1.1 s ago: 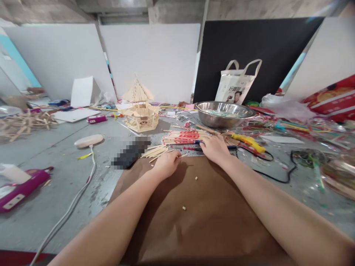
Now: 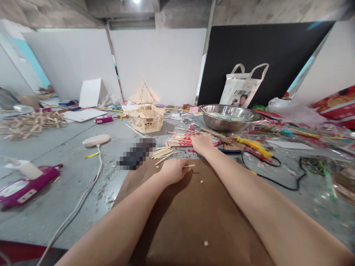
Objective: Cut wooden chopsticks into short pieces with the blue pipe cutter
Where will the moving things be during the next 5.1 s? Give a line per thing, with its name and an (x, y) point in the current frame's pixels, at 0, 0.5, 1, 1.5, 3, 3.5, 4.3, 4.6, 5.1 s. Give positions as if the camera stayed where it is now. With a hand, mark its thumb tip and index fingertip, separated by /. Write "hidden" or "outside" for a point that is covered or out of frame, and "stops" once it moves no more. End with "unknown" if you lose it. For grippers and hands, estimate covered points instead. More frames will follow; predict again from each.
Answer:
short wooden stick: (187, 166) (189, 166) (181, 150) (184, 153) (188, 157) (193, 160) (189, 166) (179, 154) (179, 151)
wooden chopstick: hidden hidden (200, 140) (205, 136) (199, 142) (213, 143) (217, 146) (245, 135) (216, 161)
wooden chopstick: hidden hidden (202, 140) (207, 137) (201, 143) (215, 144) (219, 148) (246, 137) (216, 164)
clear and red chopstick wrapper: hidden hidden (199, 140) (201, 138) (194, 146) (205, 146) (198, 159) (189, 151) (193, 144)
left hand: (190, 168)/(185, 169) (191, 168)/(186, 169) (185, 151)/(182, 158) (188, 153)/(185, 161) (196, 160)/(190, 168) (198, 163)/(192, 169) (192, 168)/(188, 169) (182, 155)/(176, 160) (186, 154)/(183, 160)
right hand: (194, 141)/(193, 140) (192, 138)/(191, 138) (195, 147)/(194, 147) (194, 154)/(192, 155) (202, 151)/(195, 148) (209, 145)/(204, 149) (235, 130)/(230, 134) (266, 125)/(260, 127) (197, 159)/(190, 149)

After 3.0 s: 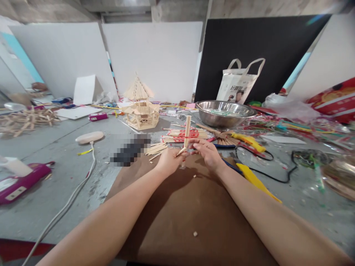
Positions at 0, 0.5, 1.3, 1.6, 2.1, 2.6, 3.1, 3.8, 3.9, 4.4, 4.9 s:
short wooden stick: (181, 151) (186, 155) (183, 160) (173, 149) (172, 146) (169, 144) (176, 145) (171, 144) (174, 147) (168, 143) (169, 144)
wooden chopstick: (187, 134) (200, 135) (207, 139) (236, 128) (204, 153) (213, 155) (213, 155) (213, 155) (213, 155) (196, 134) (200, 137)
wooden chopstick: (189, 134) (202, 135) (208, 140) (237, 130) (204, 155) (214, 156) (214, 156) (214, 156) (214, 156) (200, 135) (201, 139)
clear and red chopstick wrapper: (187, 140) (198, 141) (192, 154) (183, 146) (186, 139) (181, 137) (190, 135) hidden hidden hidden hidden
left hand: (189, 154)/(183, 162) (191, 157)/(186, 164) (186, 163)/(182, 164) (175, 150)/(170, 155) (179, 148)/(176, 155) (172, 146)/(169, 153) (190, 154)/(194, 158) (181, 146)/(178, 150) (182, 149)/(179, 155) (177, 143)/(177, 149) (178, 144)/(177, 150)
right hand: (194, 146)/(188, 142) (200, 139)/(196, 143) (227, 123)/(223, 128) (258, 118)/(252, 120) (190, 154)/(184, 144) (189, 157)/(190, 157) (191, 155)/(193, 154) (188, 153)/(184, 148) (188, 154)/(184, 148) (189, 151)/(185, 149) (192, 148)/(192, 137)

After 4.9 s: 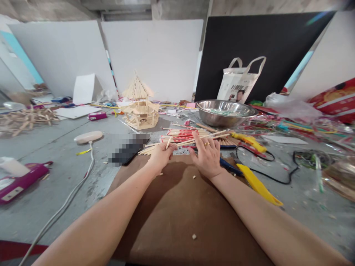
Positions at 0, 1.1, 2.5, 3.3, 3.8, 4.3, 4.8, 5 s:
short wooden stick: (168, 144) (184, 153) (178, 153) (181, 155) stops
wooden chopstick: (199, 137) (194, 140) (184, 135) (185, 138) (184, 137) (186, 137) stops
wooden chopstick: (200, 140) (195, 141) (179, 151) (180, 159) stops
left hand: (177, 144)/(176, 150) (188, 155)/(184, 156) (182, 159)/(183, 159) (184, 161)/(182, 165) (184, 161)/(182, 166) (185, 161)/(185, 163) stops
right hand: (191, 148)/(191, 137) (191, 145)/(190, 147) (189, 151)/(183, 147) (182, 153)/(179, 153) (182, 154)/(177, 153) (182, 153)/(180, 155) (183, 154)/(181, 156) (192, 149)/(194, 147)

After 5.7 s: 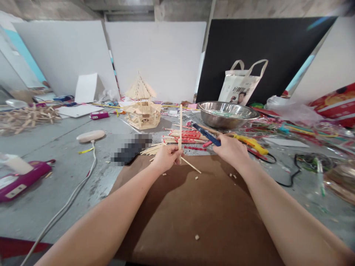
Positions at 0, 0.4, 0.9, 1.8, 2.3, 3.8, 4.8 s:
blue pipe cutter: (210, 137) (207, 129) (207, 133) (190, 147) (190, 147) (193, 148) (193, 144)
short wooden stick: (179, 151) (183, 154) (178, 151) (171, 146) (171, 145) (171, 144) (173, 138)
wooden chopstick: (181, 134) (184, 137) (184, 135) (183, 131) (185, 132) (185, 137) (189, 128)
right hand: (215, 146)/(217, 143) (204, 140)/(203, 139) (203, 147)/(194, 147) (199, 158)/(194, 143) (197, 158)/(195, 150) (196, 157)/(199, 158) (196, 154)/(196, 151)

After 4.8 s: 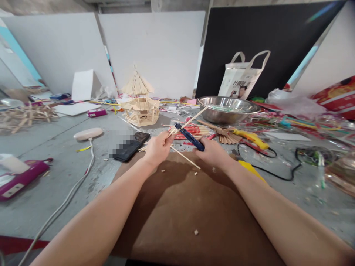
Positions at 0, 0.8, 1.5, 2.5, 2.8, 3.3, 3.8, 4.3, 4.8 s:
blue pipe cutter: (192, 139) (192, 140) (192, 139) (192, 140) (192, 139) (193, 139) (190, 144) (191, 148) (193, 149)
short wooden stick: (171, 134) (171, 135) (171, 135) (171, 135) (171, 134) (171, 134) (170, 137) (171, 143) (172, 145)
wooden chopstick: (187, 123) (192, 123) (190, 124) (190, 124) (190, 123) (191, 123) (184, 131) (184, 137) (185, 138)
left hand: (173, 136)/(168, 144) (174, 137)/(169, 145) (175, 137)/(174, 146) (176, 137)/(179, 139) (177, 137)/(181, 132) (177, 137)/(181, 132) (174, 140)/(173, 147) (175, 145)/(170, 153) (176, 147)/(172, 154)
right hand: (195, 149)/(195, 146) (198, 151)/(194, 138) (197, 151)/(193, 139) (196, 150)/(192, 144) (196, 151)/(192, 146) (197, 150)/(193, 146) (191, 153)/(194, 154) (191, 157)/(196, 163) (192, 159)/(197, 164)

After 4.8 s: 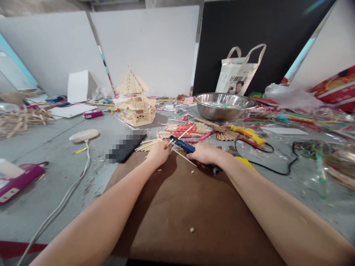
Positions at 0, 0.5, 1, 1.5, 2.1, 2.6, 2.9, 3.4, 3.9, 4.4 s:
blue pipe cutter: (187, 147) (189, 146) (187, 146) (187, 147) (194, 130) (192, 139) (192, 143) (194, 140) stops
short wooden stick: (168, 143) (169, 141) (169, 141) (167, 139) (160, 143) (162, 143) (166, 143) (169, 144) (171, 146) (174, 148)
wooden chopstick: (181, 136) (181, 135) (181, 135) (189, 136) hidden hidden hidden hidden hidden hidden
wooden chopstick: (180, 154) (180, 154) (180, 154) (180, 154) (180, 154) (180, 154) (180, 154) (179, 154) (185, 130) (186, 129)
short wooden stick: hidden hidden hidden (170, 141) (163, 145) (164, 144) (168, 145) (171, 145) (174, 147) (176, 148)
left hand: (172, 145)/(169, 152) (173, 142)/(169, 148) (172, 141)/(168, 149) (169, 141)/(166, 148) (168, 138)/(166, 140) (169, 140)/(170, 138) (173, 142)/(174, 141) (176, 144)/(176, 142) (178, 147)/(179, 144) (181, 150)/(183, 147)
right hand: (189, 157)/(194, 162) (192, 157)/(193, 159) (190, 156)/(192, 159) (186, 155)/(190, 157) (193, 141)/(196, 140) (191, 147)/(202, 138) (191, 148)/(201, 137) (184, 159)/(187, 160) (186, 150)/(186, 152) (182, 151)/(181, 153)

